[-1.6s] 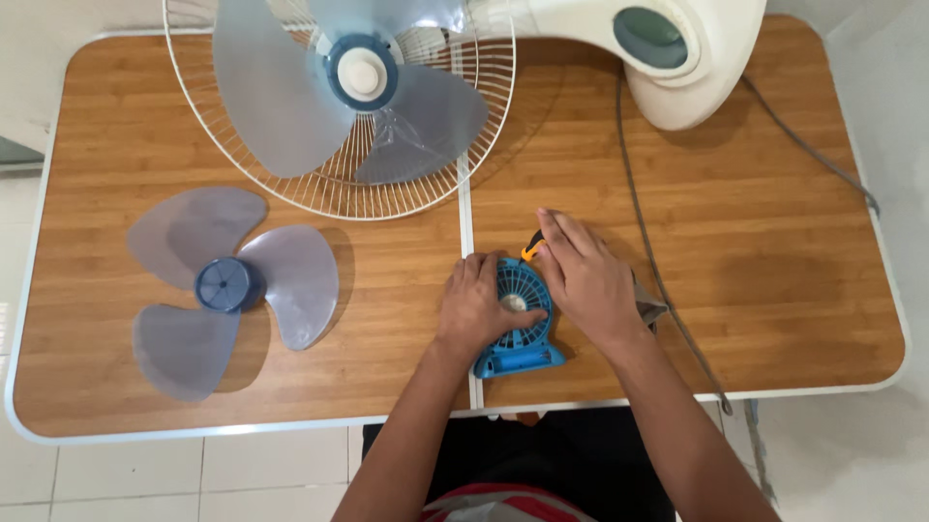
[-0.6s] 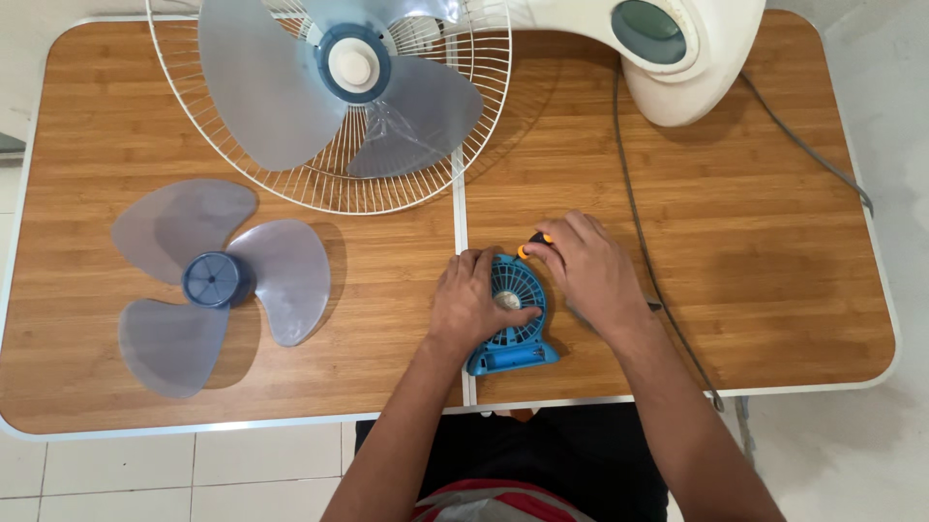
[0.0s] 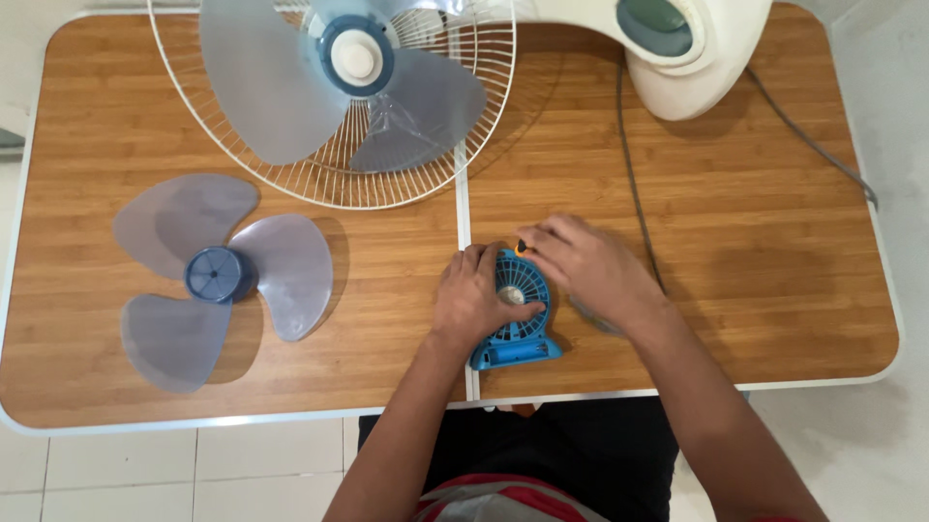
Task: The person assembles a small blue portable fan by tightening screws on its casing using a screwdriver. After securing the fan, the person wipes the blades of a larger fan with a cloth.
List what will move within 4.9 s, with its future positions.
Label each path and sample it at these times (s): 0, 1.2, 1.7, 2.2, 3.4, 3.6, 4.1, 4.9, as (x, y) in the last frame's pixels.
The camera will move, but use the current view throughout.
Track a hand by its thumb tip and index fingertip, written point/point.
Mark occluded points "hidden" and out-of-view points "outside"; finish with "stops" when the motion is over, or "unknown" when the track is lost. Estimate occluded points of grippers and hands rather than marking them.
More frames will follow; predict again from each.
orange and black screwdriver: (524, 248) (533, 245) (533, 230) (535, 239) (545, 243) (539, 242) (542, 240) (644, 251)
left hand: (539, 312)/(492, 243) (538, 311)/(496, 242) (540, 311)/(493, 242) (539, 313)/(496, 244) (538, 313)/(496, 244) (539, 313)/(495, 245) (540, 313)/(494, 244) (539, 308)/(473, 261)
right hand: (529, 262)/(522, 230) (533, 259)/(534, 231) (525, 241)/(542, 204) (527, 255)/(536, 226) (527, 231)/(568, 238) (532, 243)/(554, 204) (518, 245)/(554, 234) (637, 257)/(648, 235)

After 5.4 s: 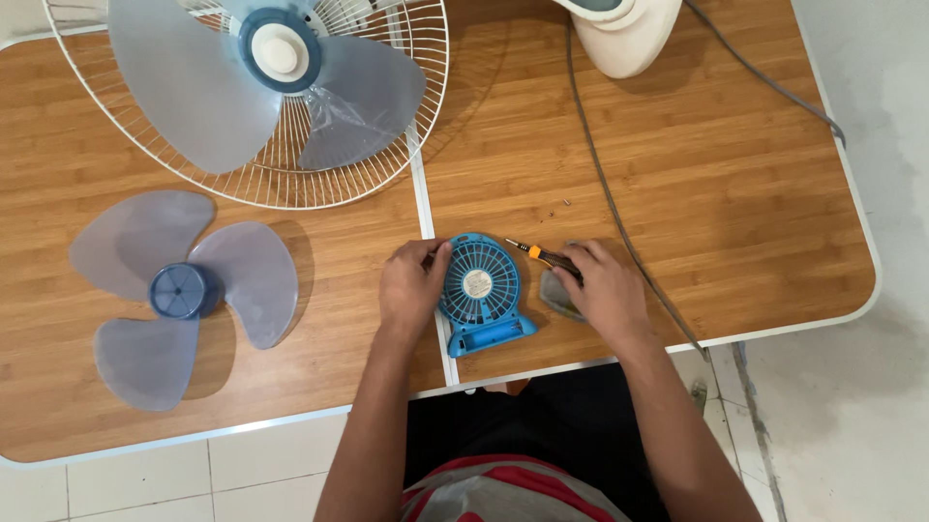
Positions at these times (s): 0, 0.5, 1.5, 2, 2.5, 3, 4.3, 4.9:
left hand: (448, 245)/(444, 242) (445, 251)/(444, 246) (467, 281)/(442, 251) (471, 288)/(445, 258) (472, 290)/(449, 261) (478, 293)/(450, 277) (447, 259)/(447, 248) (446, 261)/(440, 251)
right hand: (555, 271)/(563, 253) (575, 217)/(576, 208) (482, 245)/(487, 245) (464, 246)/(472, 243) (475, 249)/(477, 247) (467, 250)/(472, 250) (528, 238)/(520, 224) (557, 252)/(561, 232)

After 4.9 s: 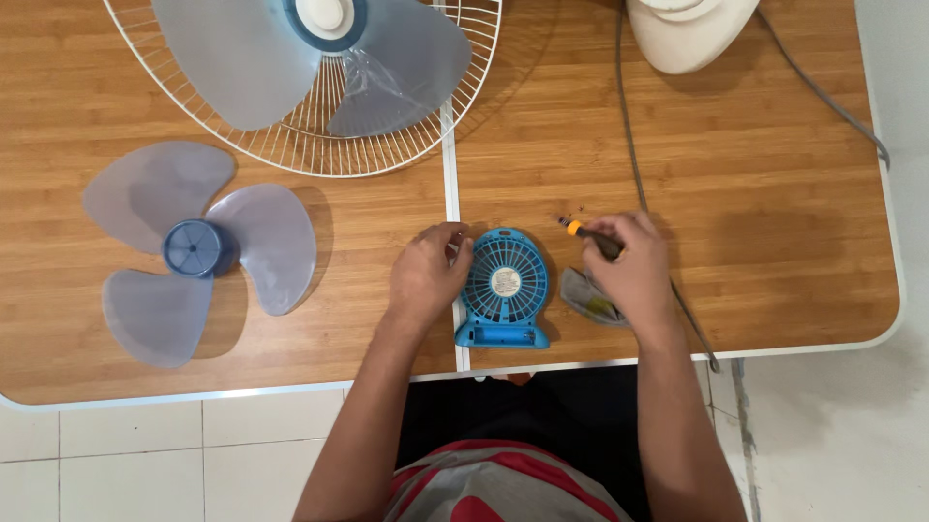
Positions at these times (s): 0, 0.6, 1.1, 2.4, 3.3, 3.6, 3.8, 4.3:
orange and black screwdriver: (591, 236) (512, 226) (496, 227) (436, 218) (449, 226) (437, 233) (454, 232) (451, 244)
left hand: (470, 241)/(463, 230) (493, 262)/(480, 240) (497, 261)/(482, 236) (497, 262)/(485, 238) (498, 258)/(481, 222) (497, 259)/(477, 215) (495, 257)/(477, 214) (498, 262)/(480, 229)
right hand: (585, 243)/(592, 222) (517, 236)/(534, 213) (513, 238)/(532, 218) (514, 231)/(498, 198) (496, 233)/(500, 204) (507, 235)/(496, 201) (498, 235)/(513, 212) (508, 242)/(502, 213)

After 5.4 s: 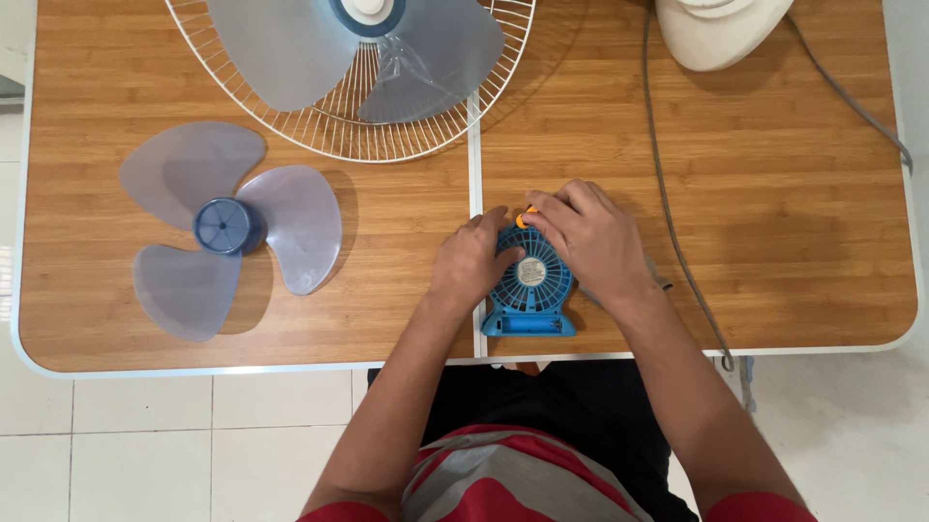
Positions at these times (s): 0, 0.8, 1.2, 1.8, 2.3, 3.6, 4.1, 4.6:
right hand: (526, 224)/(531, 196) (540, 223)/(541, 181) (546, 232)/(518, 207) (530, 227)/(521, 182) (532, 231)/(510, 196) (514, 225)/(545, 205) (529, 221)/(525, 173) (543, 227)/(521, 184)

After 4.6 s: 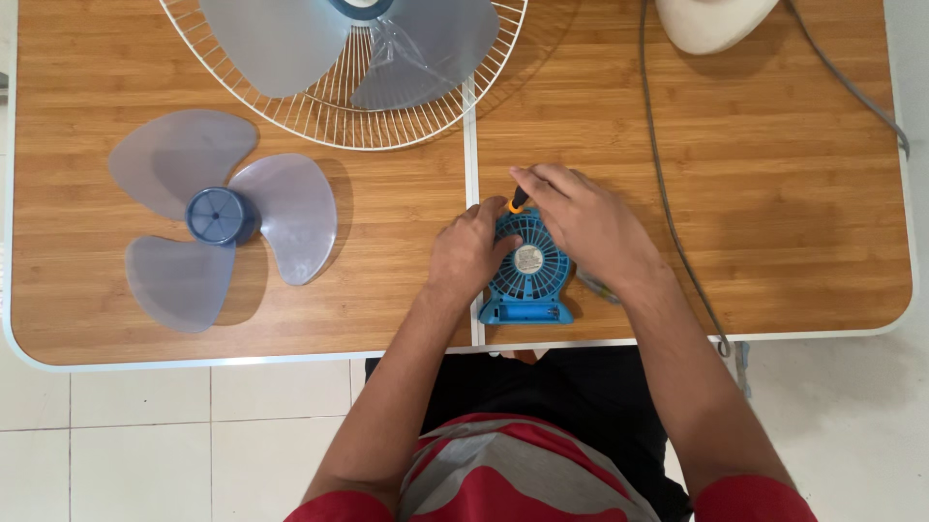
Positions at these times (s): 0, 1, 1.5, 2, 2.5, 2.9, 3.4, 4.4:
left hand: (519, 243)/(498, 202) (520, 243)/(501, 201) (519, 242)/(500, 203) (523, 246)/(490, 182) (522, 244)/(498, 231) stops
right hand: (542, 215)/(519, 171) (517, 207)/(523, 182) (535, 211)/(517, 179) (520, 205)/(527, 177) (538, 219)/(517, 192) (520, 205)/(543, 185) (551, 217)/(519, 185) (541, 226)/(519, 180)

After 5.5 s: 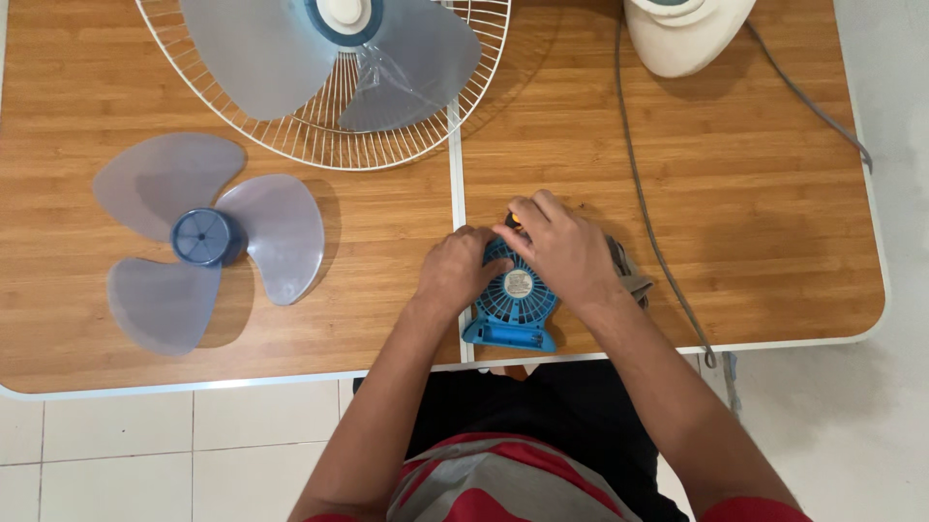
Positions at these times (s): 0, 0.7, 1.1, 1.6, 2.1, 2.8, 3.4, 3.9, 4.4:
orange and black screwdriver: (514, 219) (517, 229) (511, 222) (511, 224) (516, 220) (513, 224) (511, 228) (517, 223) (561, 227)
left hand: (510, 268)/(494, 238) (526, 281)/(490, 236) stops
right hand: (498, 234)/(519, 209) (537, 242)/(519, 213) (510, 231)/(525, 211) (532, 232)/(507, 203) (509, 236)/(532, 214) (495, 221)/(536, 226) (545, 231)/(510, 213) (531, 231)/(531, 211) (572, 218)/(597, 224)

